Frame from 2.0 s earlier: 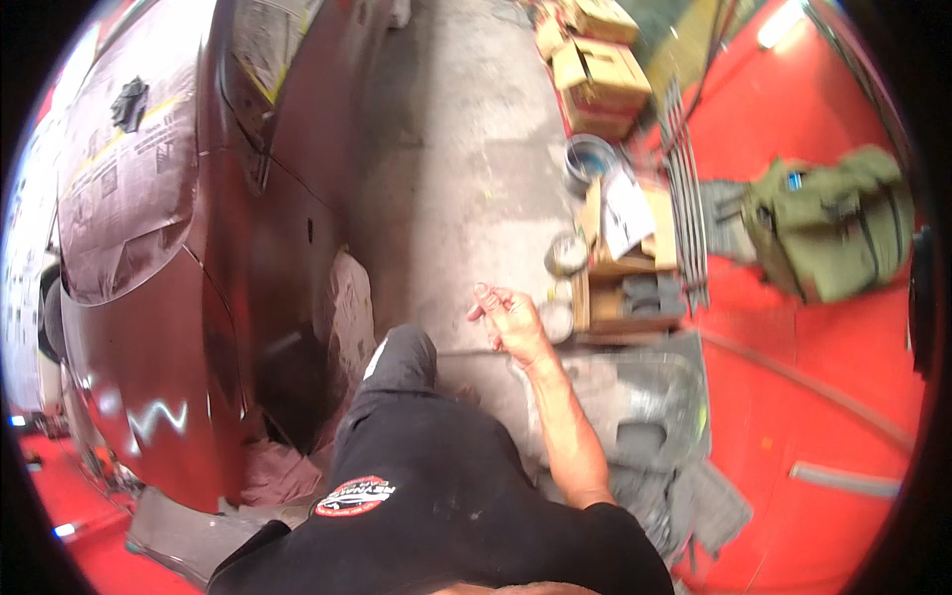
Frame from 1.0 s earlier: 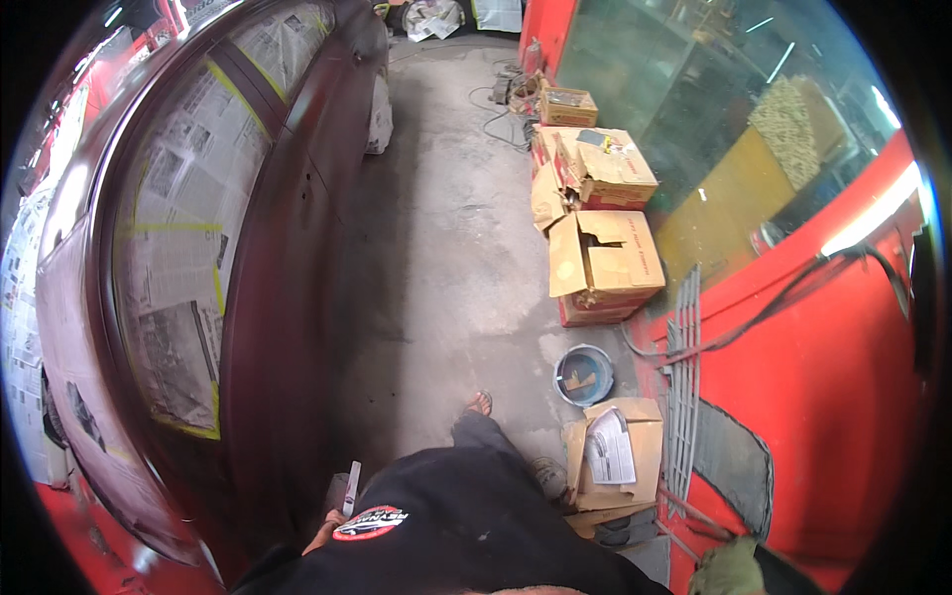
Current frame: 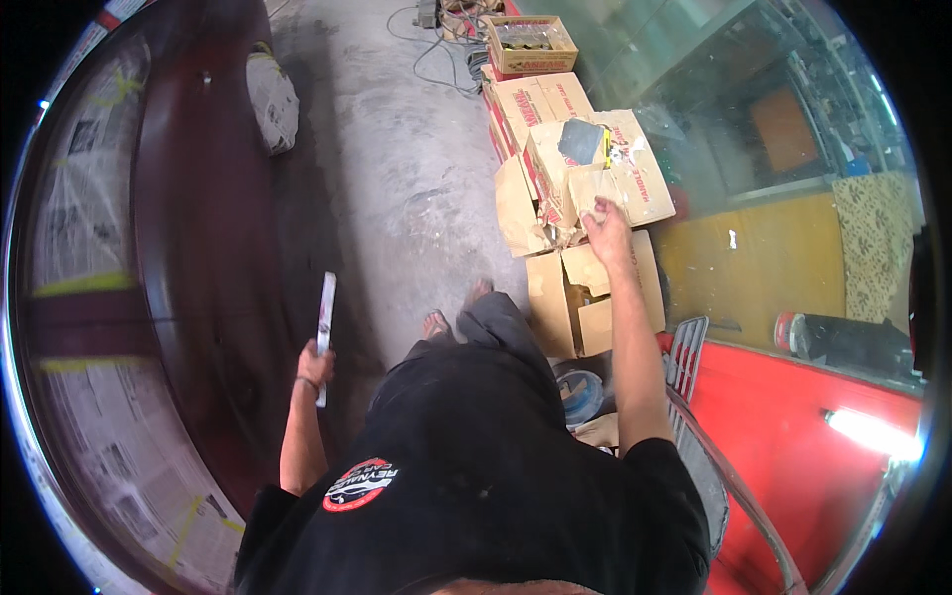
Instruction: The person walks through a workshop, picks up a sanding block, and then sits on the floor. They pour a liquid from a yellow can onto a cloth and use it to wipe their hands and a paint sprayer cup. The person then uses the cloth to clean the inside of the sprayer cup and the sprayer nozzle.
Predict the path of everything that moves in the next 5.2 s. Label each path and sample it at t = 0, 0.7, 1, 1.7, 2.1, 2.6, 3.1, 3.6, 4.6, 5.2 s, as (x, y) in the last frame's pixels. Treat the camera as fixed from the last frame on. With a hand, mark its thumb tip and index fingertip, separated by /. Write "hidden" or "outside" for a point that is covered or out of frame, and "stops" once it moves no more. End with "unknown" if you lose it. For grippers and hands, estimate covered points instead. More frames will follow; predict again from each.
long flat metal mixing stick: (324, 336) (310, 255) (307, 225) (390, 70) (382, 73) (418, 70) (498, 67) (492, 65) (533, 109) (538, 117)
gray rectangular scraper sheet: (580, 141) (576, 154) (581, 152) (639, 165) (610, 185) (610, 179) (621, 191) (629, 202) (594, 190) (540, 109)
left hand: (331, 352)/(331, 348) (319, 355)/(315, 358) (308, 247)/(303, 252) (379, 75)/(383, 79) (367, 78)/(370, 81) (402, 73)/(400, 70) (470, 65)/(471, 63) (462, 63)/(463, 60) (524, 103)/(516, 118) (532, 115)/(528, 128)
right hand: (583, 215)/(599, 199) (586, 154)/(597, 134) (594, 148)/(602, 138) (630, 165)/(636, 164) (594, 202)/(605, 222) (605, 181)/(612, 213) (608, 195)/(622, 224) (609, 197)/(634, 229) (588, 186)/(592, 200) (527, 132)/(547, 115)

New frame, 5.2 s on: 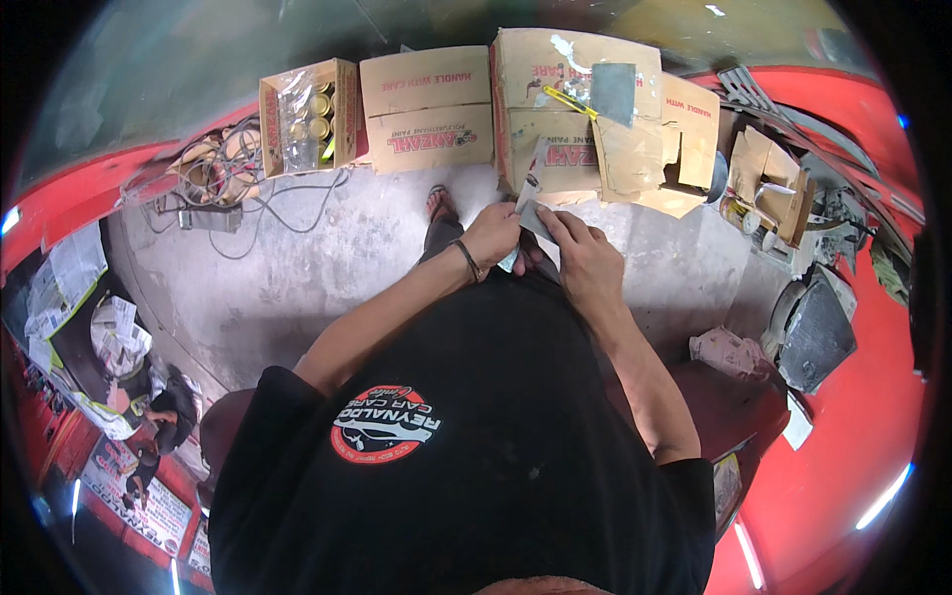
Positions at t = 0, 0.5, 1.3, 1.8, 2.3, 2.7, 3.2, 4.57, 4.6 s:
long flat metal mixing stick: (524, 202) (528, 199) (521, 199) (518, 200) (518, 198) (511, 157) (488, 89) (525, 184) (525, 186)
gray rectangular scraper sheet: (541, 223) (542, 214) (540, 195) (538, 184) (541, 172) (605, 165) (600, 192) (545, 232) (544, 232)
left hand: (527, 218)/(540, 223) (535, 212)/(546, 219) (524, 215)/(533, 223) (523, 211)/(533, 221) (520, 211)/(534, 217) (514, 185)/(535, 183) (577, 152)/(579, 126) (519, 217)/(529, 222) (518, 216)/(529, 221)
right hand: (566, 247)/(546, 211) (567, 230)/(547, 201) (565, 224)/(544, 192) (567, 204)/(543, 175) (569, 192)/(545, 165) (604, 167)/(609, 158) (625, 186)/(597, 170) (566, 255)/(545, 218) (566, 256)/(544, 219)

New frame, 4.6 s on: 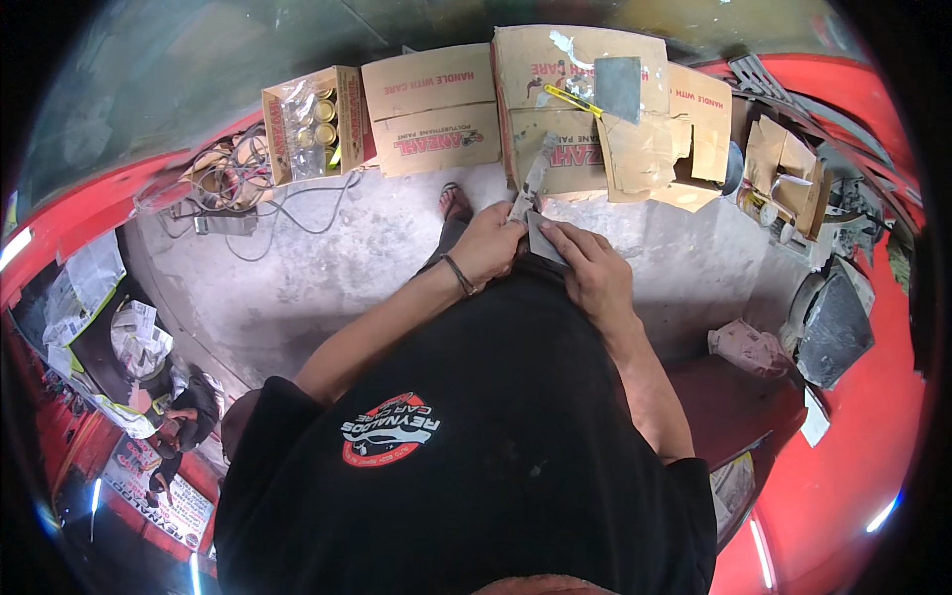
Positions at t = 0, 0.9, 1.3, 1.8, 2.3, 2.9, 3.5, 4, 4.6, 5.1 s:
long flat metal mixing stick: (528, 189) (525, 187) (515, 191) (512, 186) (510, 201) (517, 195) stops
gray rectangular scraper sheet: (547, 238) (579, 242) (574, 215) (590, 220) (561, 231) (525, 231) (525, 221) (527, 220) (511, 219) (508, 215)
left hand: (522, 221)/(533, 225) (515, 224)/(519, 229) (506, 219)/(509, 222) (492, 211)/(503, 216) (498, 233)/(507, 229) (503, 231)/(508, 233) (503, 231)/(507, 236) (505, 229)/(511, 234) (500, 227)/(504, 232) (496, 227)/(503, 232)
right hand: (571, 260)/(547, 225) (582, 234)/(586, 232) (578, 212)/(576, 210) (587, 226)/(595, 217) (565, 243)/(562, 215) (541, 249)/(535, 217) (534, 244)/(525, 208) (529, 243)/(525, 208) (532, 238)/(517, 201) (520, 236)/(513, 199)

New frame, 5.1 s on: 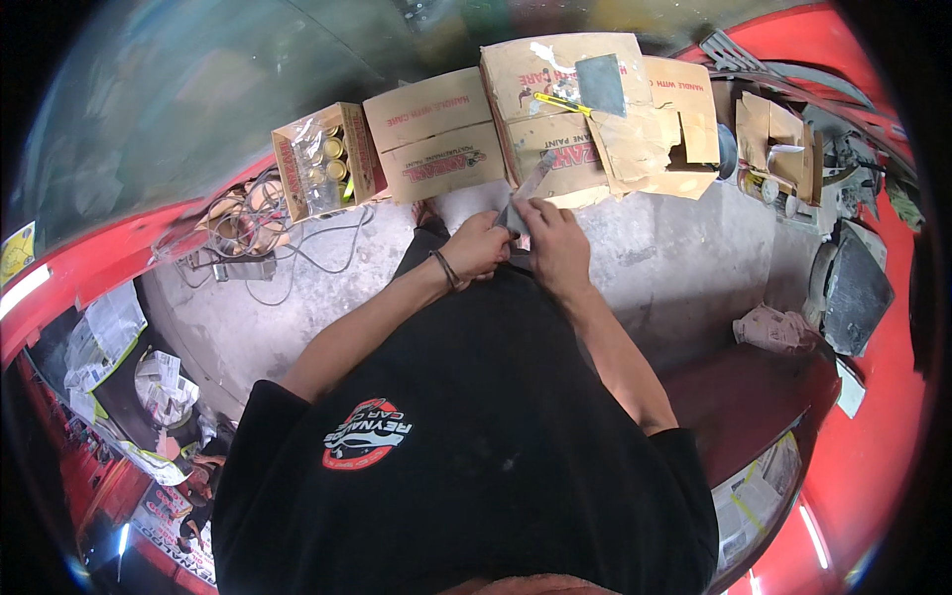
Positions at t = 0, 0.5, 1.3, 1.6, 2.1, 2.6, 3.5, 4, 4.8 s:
long flat metal mixing stick: (521, 196) (515, 200) (512, 207) (513, 200) (513, 202) (506, 208) (497, 196) (501, 163) (450, 122)
gray rectangular scraper sheet: (518, 217) (547, 179) (543, 174) (547, 173) (547, 172) (536, 181) (579, 173) (574, 218) (559, 96)
left hand: (508, 230)/(515, 234) (508, 232)/(515, 236) (510, 229)/(518, 236) (506, 231)/(514, 238) (505, 230)/(513, 237) (497, 232)/(508, 236) (486, 225)/(497, 230) (453, 233)/(468, 236) (405, 173)/(428, 181)
right hand: (532, 236)/(519, 201) (559, 197)/(549, 168) (559, 189)/(550, 164) (561, 184)/(554, 161) (562, 178)/(553, 153) (546, 205)/(538, 177) (572, 167)/(582, 155) (571, 212)/(577, 208) (524, 173)/(515, 169)

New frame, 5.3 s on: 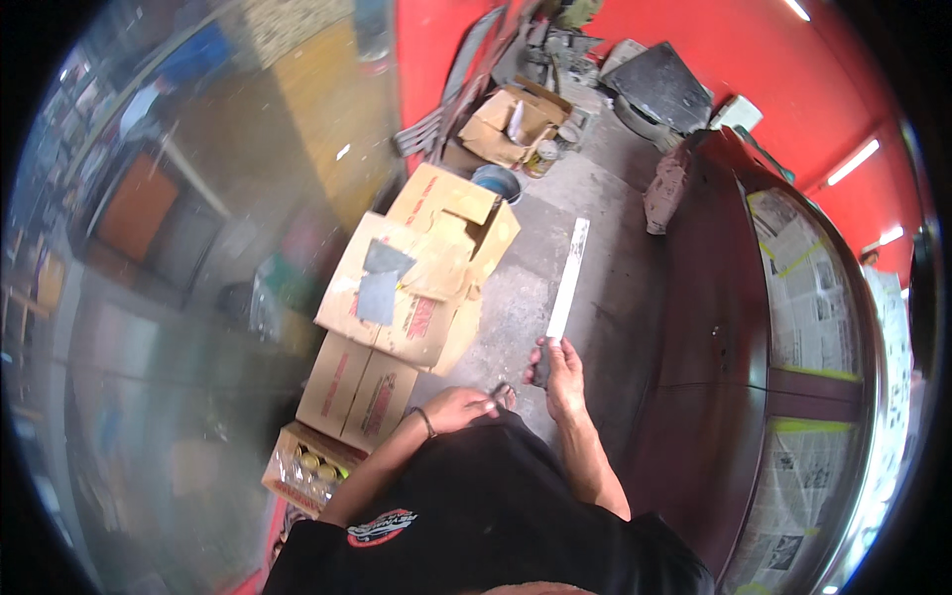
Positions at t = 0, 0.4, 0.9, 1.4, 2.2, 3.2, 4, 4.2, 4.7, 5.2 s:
long flat metal mixing stick: (564, 297) (587, 312) (632, 274) (657, 183) (672, 78) (634, 45) (662, 71) (634, 75) (678, 100) (713, 124)
left hand: (491, 405)/(491, 414) (396, 419)/(385, 430) (451, 353)/(443, 351) (576, 189)/(574, 194) (678, 87)/(680, 94) (640, 52)/(638, 55) (660, 72)/(657, 73) (632, 75)/(627, 74) (646, 87)/(641, 86) (707, 119)/(703, 118)
right hand: (554, 341)/(539, 345) (596, 348)/(588, 359) (639, 290)/(642, 297) (620, 350)/(618, 363) (682, 97)/(685, 96) (686, 79)/(686, 83) (701, 90)/(699, 91) (701, 93)/(699, 95) (712, 111)/(711, 115) (734, 128)/(732, 132)

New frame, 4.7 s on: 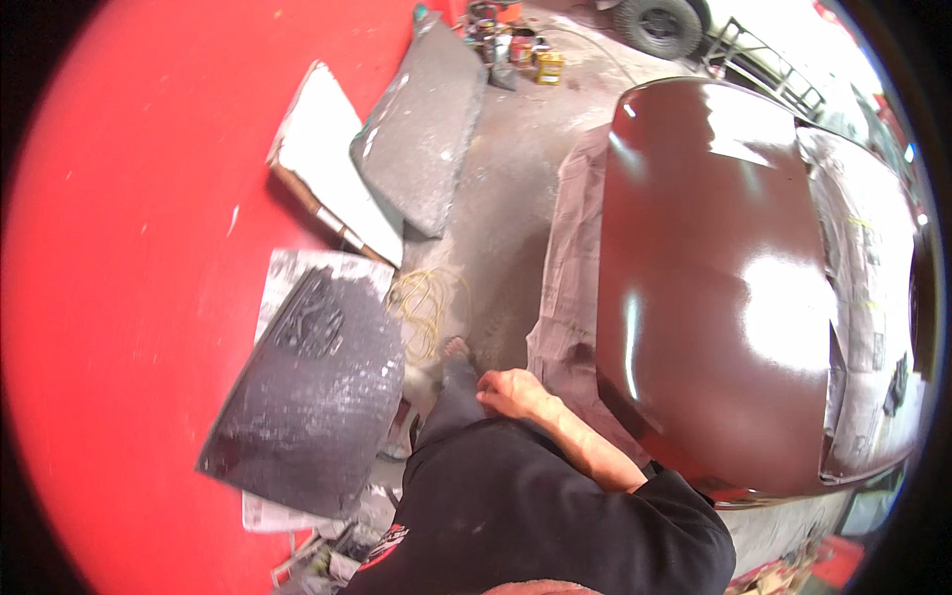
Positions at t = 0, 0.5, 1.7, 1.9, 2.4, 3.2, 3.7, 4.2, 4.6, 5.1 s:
long flat metal mixing stick: (381, 417) (383, 267) (462, 104) (503, 55) (463, 61) (580, 7) outside outside outside (559, 3)
left hand: (396, 510)/(394, 516) (383, 297)/(376, 303) (460, 106)/(453, 111) (500, 61)/(491, 64) (463, 70)/(456, 74) (582, 14)/(576, 17) outside outside outside/(591, 3) (590, 3)/(592, 8)
right hand: (481, 396)/(484, 386) (487, 270)/(493, 271) (587, 78)/(586, 90) (583, 61)/(585, 75) (598, 30)/(601, 36) (636, 11)/(638, 15) outside/(640, 0) outside outside outside

